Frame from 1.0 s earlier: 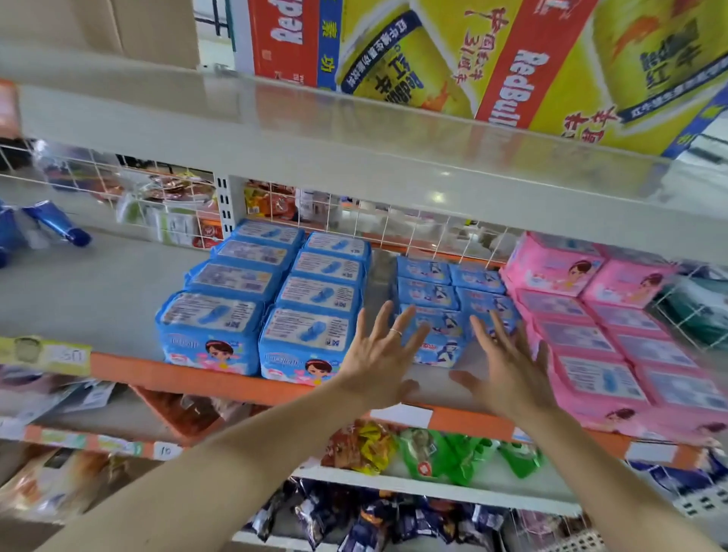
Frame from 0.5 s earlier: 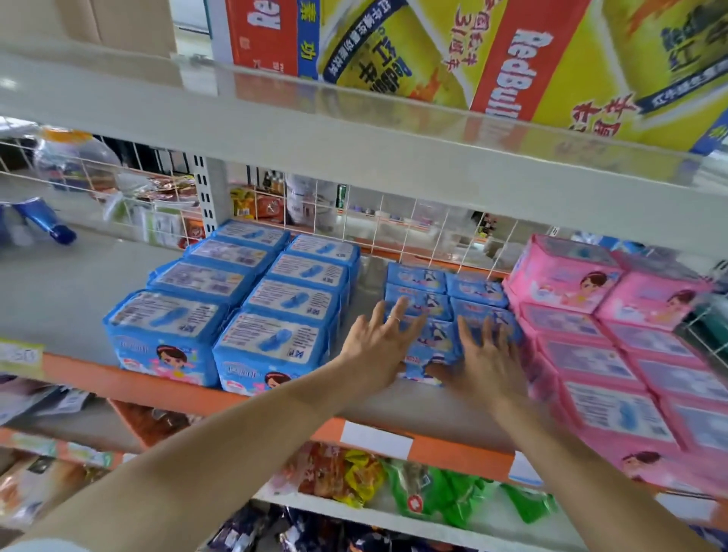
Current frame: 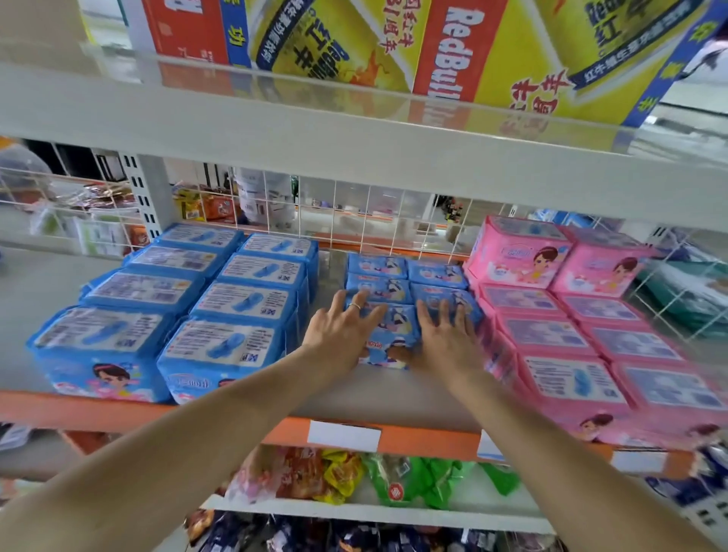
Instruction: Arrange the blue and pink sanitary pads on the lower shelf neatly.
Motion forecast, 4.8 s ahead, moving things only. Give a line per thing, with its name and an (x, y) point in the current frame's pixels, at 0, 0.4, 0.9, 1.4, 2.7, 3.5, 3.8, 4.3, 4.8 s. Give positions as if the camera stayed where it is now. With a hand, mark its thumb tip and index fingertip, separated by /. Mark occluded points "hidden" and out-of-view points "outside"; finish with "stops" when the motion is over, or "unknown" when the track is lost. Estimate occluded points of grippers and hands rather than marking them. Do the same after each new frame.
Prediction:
left hand: (370, 346)/(385, 298) (385, 362)/(390, 304) (345, 377)/(356, 324) (268, 421)/(281, 384) (590, 488)/(546, 394) (567, 382)/(524, 305) (571, 334)/(531, 269) (584, 290)/(523, 257) (531, 306)/(523, 309)
right hand: (390, 349)/(423, 297) (393, 355)/(426, 304) (400, 390)/(423, 329) (369, 387)/(378, 335) (604, 496)/(614, 412) (593, 357)/(603, 297) (600, 306)/(616, 268) (606, 279)/(651, 253) (642, 312)/(646, 284)

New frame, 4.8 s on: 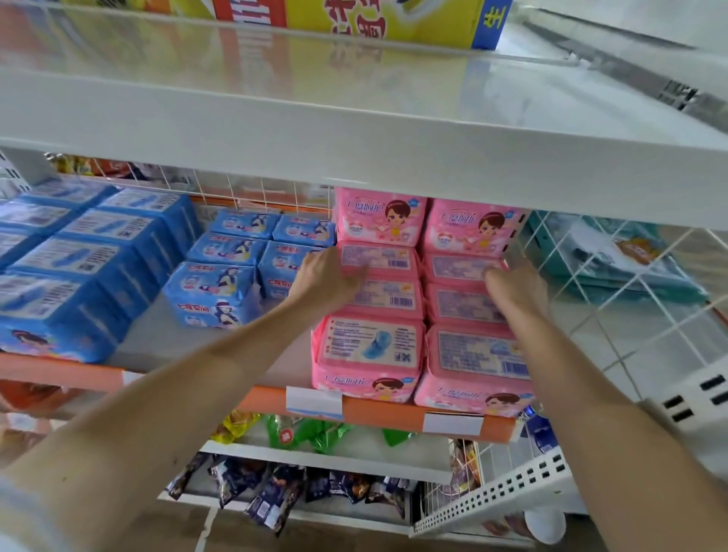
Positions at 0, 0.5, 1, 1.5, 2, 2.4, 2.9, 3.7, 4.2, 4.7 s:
left hand: (365, 265)/(355, 268) (368, 274)/(356, 250) (382, 398)/(365, 308) (375, 399)/(363, 312) (382, 387)/(358, 305) (218, 330)/(212, 280) (151, 343)/(157, 313) (73, 410)/(60, 417) (10, 361)/(26, 314) outside
right hand: (491, 274)/(510, 242) (485, 284)/(483, 284) (455, 308)/(490, 292) (432, 411)/(458, 312) (410, 387)/(444, 298) (291, 327)/(320, 274) (197, 348)/(231, 298) (144, 424)/(172, 397) (43, 376)/(78, 312) (0, 371)/(61, 313)

